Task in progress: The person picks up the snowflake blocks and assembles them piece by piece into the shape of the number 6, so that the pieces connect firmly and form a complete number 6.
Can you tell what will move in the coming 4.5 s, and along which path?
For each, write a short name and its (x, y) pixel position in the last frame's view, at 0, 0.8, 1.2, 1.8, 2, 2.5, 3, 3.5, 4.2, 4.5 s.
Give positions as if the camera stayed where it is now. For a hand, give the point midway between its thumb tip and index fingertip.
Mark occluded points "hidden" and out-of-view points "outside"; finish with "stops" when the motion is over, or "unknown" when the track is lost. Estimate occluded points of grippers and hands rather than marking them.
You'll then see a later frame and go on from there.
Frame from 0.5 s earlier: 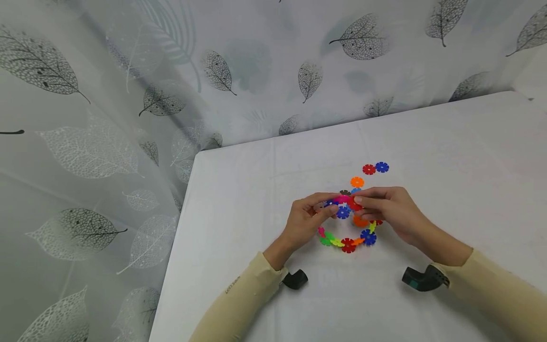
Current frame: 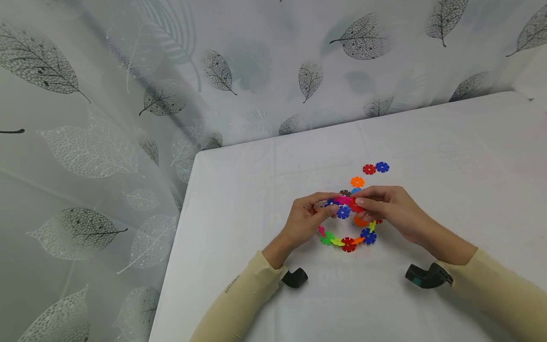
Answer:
ring of linked multicolored snowflake blocks: (348, 224) (347, 224) (347, 225) (336, 221) (340, 222) (343, 224) (344, 224) stops
left hand: (341, 203) (343, 202) (341, 199) (330, 194) (333, 196) (336, 198) stops

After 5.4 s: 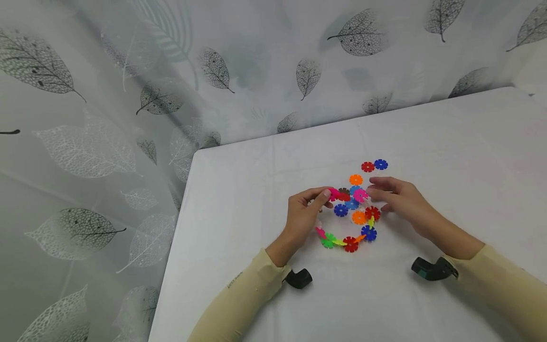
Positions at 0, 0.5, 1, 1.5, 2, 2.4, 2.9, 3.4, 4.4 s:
ring of linked multicolored snowflake blocks: (346, 220) (345, 220) (345, 221) (343, 222) (343, 222) (343, 224) (343, 224) (347, 229) (337, 246)
left hand: (334, 191) (331, 189) (331, 189) (334, 191) (338, 198) (339, 199) (335, 194) (330, 208) (322, 224)
right hand: (370, 186) (364, 199) (361, 200) (360, 201) (360, 207) (360, 208) (359, 207) (362, 210) (357, 229)

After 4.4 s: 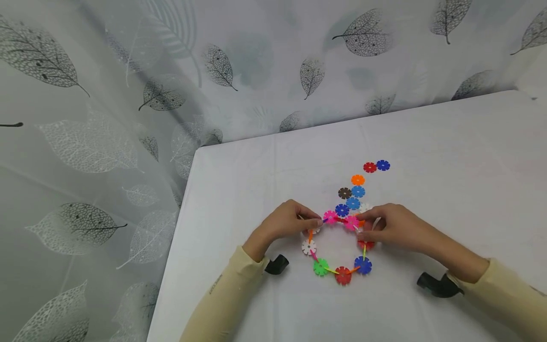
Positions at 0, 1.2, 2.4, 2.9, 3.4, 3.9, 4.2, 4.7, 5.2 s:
orange snowflake block: (359, 220) (359, 220) (360, 218) (349, 201) (344, 204) (339, 209) (337, 212) stops
left hand: (323, 224) (313, 211) (316, 234) (322, 228) (326, 224) (327, 224) (327, 224) (331, 223) (332, 223)
right hand: (358, 230) (366, 206) (366, 216) (353, 200) (348, 202) (344, 209) stops

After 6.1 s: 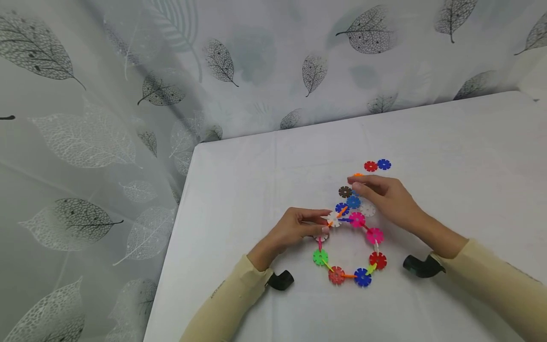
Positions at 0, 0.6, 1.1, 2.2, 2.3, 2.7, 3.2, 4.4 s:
white snowflake block: (368, 209) (368, 209) (368, 209) (359, 214) (359, 213) (348, 200) (340, 201) (337, 206)
right hand: (354, 185) (382, 160) (376, 187) (366, 214) (364, 213) (355, 201) (346, 199) (345, 208)

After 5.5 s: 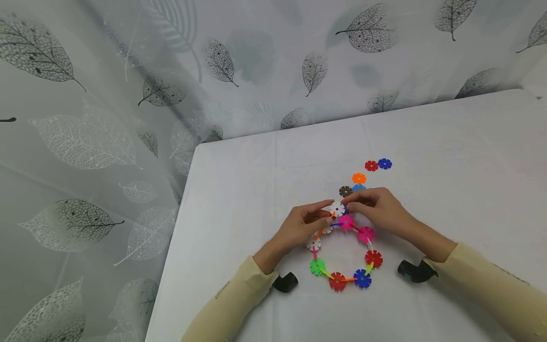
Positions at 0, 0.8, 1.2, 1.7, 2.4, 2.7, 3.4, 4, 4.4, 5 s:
light blue snowflake block: (354, 202) (354, 202) (353, 201) (354, 205) (347, 199) (344, 198) (342, 200) (341, 202) stops
right hand: (348, 204) (367, 174) (361, 200) (357, 208) (349, 196) (347, 195) (346, 195) (344, 197) stops

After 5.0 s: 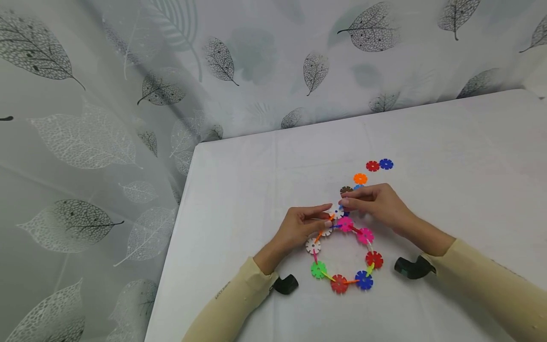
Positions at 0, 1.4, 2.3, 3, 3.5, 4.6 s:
orange snowflake block: (331, 219) hidden hidden hidden (324, 225) (322, 227)
light blue snowflake block: (359, 188) (359, 188) (359, 188) (360, 190) (360, 191) (341, 193)
right hand: (345, 201) (344, 199) (364, 166) (366, 190) (366, 191) (345, 191)

